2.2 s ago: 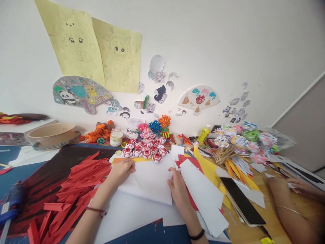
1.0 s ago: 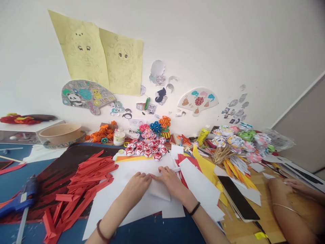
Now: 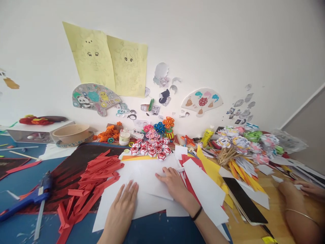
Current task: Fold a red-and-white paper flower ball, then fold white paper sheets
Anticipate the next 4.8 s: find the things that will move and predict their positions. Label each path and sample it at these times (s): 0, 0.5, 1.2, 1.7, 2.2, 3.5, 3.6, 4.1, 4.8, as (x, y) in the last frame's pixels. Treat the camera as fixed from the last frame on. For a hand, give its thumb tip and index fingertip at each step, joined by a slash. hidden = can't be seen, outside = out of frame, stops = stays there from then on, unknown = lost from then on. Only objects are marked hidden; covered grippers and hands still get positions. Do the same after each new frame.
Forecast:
white paper sheet with diagonal creases: (150, 177) (149, 176) (152, 178) (150, 176) (150, 179) (148, 182) (147, 181) (151, 180) (135, 171)
left hand: (128, 202)/(140, 187) (117, 202)/(125, 188) (164, 211)/(167, 191) (169, 218)/(174, 201) (130, 193)/(131, 185) (117, 202)/(127, 198) (118, 202)/(127, 197) (144, 197)/(148, 198) (119, 186)/(122, 184)
right hand: (166, 177)/(156, 175) (168, 179)/(156, 174) (166, 180)/(156, 174) (168, 180)/(156, 174) (170, 180)/(156, 175) (174, 197)/(168, 203) (173, 196)/(167, 202) (160, 196)/(157, 200) (181, 180)/(180, 185)

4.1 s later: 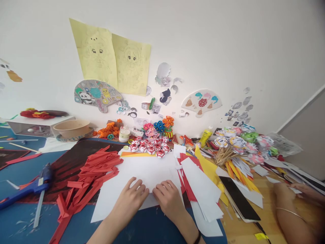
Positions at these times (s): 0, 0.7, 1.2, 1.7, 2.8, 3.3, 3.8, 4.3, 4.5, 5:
white paper sheet with diagonal creases: (149, 175) (135, 165) (153, 171) (166, 163) (170, 165) (162, 165) (165, 175) (165, 183) (162, 183) (156, 178)
left hand: (142, 190)/(147, 192) (119, 178)/(122, 177) (141, 169)/(141, 163) (161, 181)/(164, 163) (160, 175)/(166, 171) (145, 160)/(143, 168) (146, 162)/(146, 160) (156, 171)/(161, 163) (157, 171)/(161, 162) (151, 165)/(151, 155)
right hand: (158, 190)/(155, 194) (179, 175)/(177, 181) (162, 168)/(160, 174) (163, 167)/(161, 172) (162, 174)/(161, 172) (173, 167)/(170, 163) (180, 168)/(173, 165) (174, 173)/(168, 165) (170, 176)/(162, 170) (166, 170)/(163, 165)

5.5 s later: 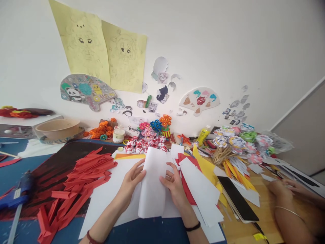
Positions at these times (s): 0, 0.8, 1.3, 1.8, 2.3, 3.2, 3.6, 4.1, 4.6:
white paper sheet with diagonal creases: (153, 184) (152, 183) (156, 174) (154, 172) (147, 166) (155, 165) (160, 165) (156, 166) (137, 157)
left hand: (146, 169)/(147, 159) (144, 168)/(151, 168) (150, 173)/(154, 177) (138, 187)/(149, 179) (136, 184)/(148, 177) (154, 174)/(153, 189) (145, 170)/(142, 179) (152, 175)/(150, 187) (130, 164)/(129, 170)
right hand: (163, 176)/(168, 164) (160, 180)/(160, 168) (165, 173)/(163, 174) (170, 176)/(172, 160) (162, 180)/(166, 162) (154, 178)/(153, 178) (158, 174)/(160, 183) (154, 177)/(154, 184) (169, 170)/(169, 177)

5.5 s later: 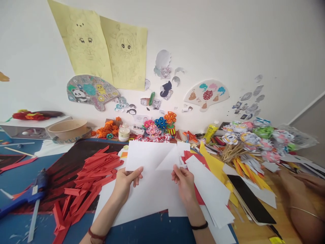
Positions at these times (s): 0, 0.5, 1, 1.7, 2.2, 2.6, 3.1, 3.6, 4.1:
white paper sheet with diagonal creases: (153, 157) (154, 159) (159, 165) (159, 169) (165, 166) (174, 163) (161, 168) (156, 165) (138, 159)
left hand: (143, 167)/(141, 178) (141, 166)/(140, 177) (146, 170)/(145, 180) (157, 181)/(156, 187) (146, 172)/(144, 177) (132, 164)/(133, 165) (153, 176)/(152, 188) (149, 172)/(146, 184) (137, 167)/(134, 178)
right hand: (174, 166)/(174, 174) (182, 168)/(169, 171) (166, 175)/(163, 176) (159, 180)/(158, 191) (165, 175)/(164, 187) (170, 172)/(169, 179) (157, 181)/(156, 190) (161, 177)/(162, 184) (180, 168)/(176, 169)

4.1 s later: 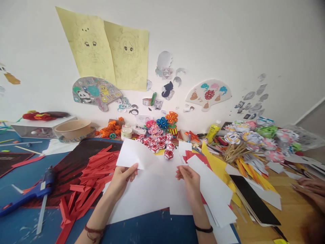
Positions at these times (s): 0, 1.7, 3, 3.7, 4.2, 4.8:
white paper sheet with diagonal creases: (140, 157) (154, 202) (156, 201) (158, 194) (160, 197) (163, 199)
left hand: (139, 164)/(137, 175) (154, 189)/(151, 165) (154, 177)/(158, 170) (161, 178)/(161, 182) (161, 177)/(160, 182) (152, 170)/(150, 169)

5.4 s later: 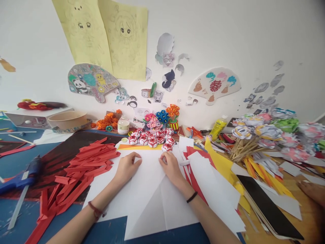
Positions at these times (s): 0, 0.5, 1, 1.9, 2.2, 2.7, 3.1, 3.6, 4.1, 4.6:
white paper sheet with diagonal creases: (155, 190) (156, 186) (154, 187) (153, 181) (153, 179) stops
left hand: (140, 159)/(140, 158) (140, 160)/(141, 157) (139, 161)/(137, 151) (136, 162)/(135, 154) (140, 164)/(136, 153) (139, 167)/(137, 156) (139, 169)/(138, 156) (141, 168)/(138, 154) (141, 171)/(139, 155) (140, 171)/(139, 156)
right hand: (162, 159)/(162, 160) (163, 159)/(161, 161) (163, 162)/(161, 164) (161, 165)/(159, 155) (163, 162)/(162, 153) (161, 165)/(162, 155) (161, 165)/(162, 155) (161, 164)/(163, 155) (159, 167)/(161, 155) (160, 167)/(161, 155)

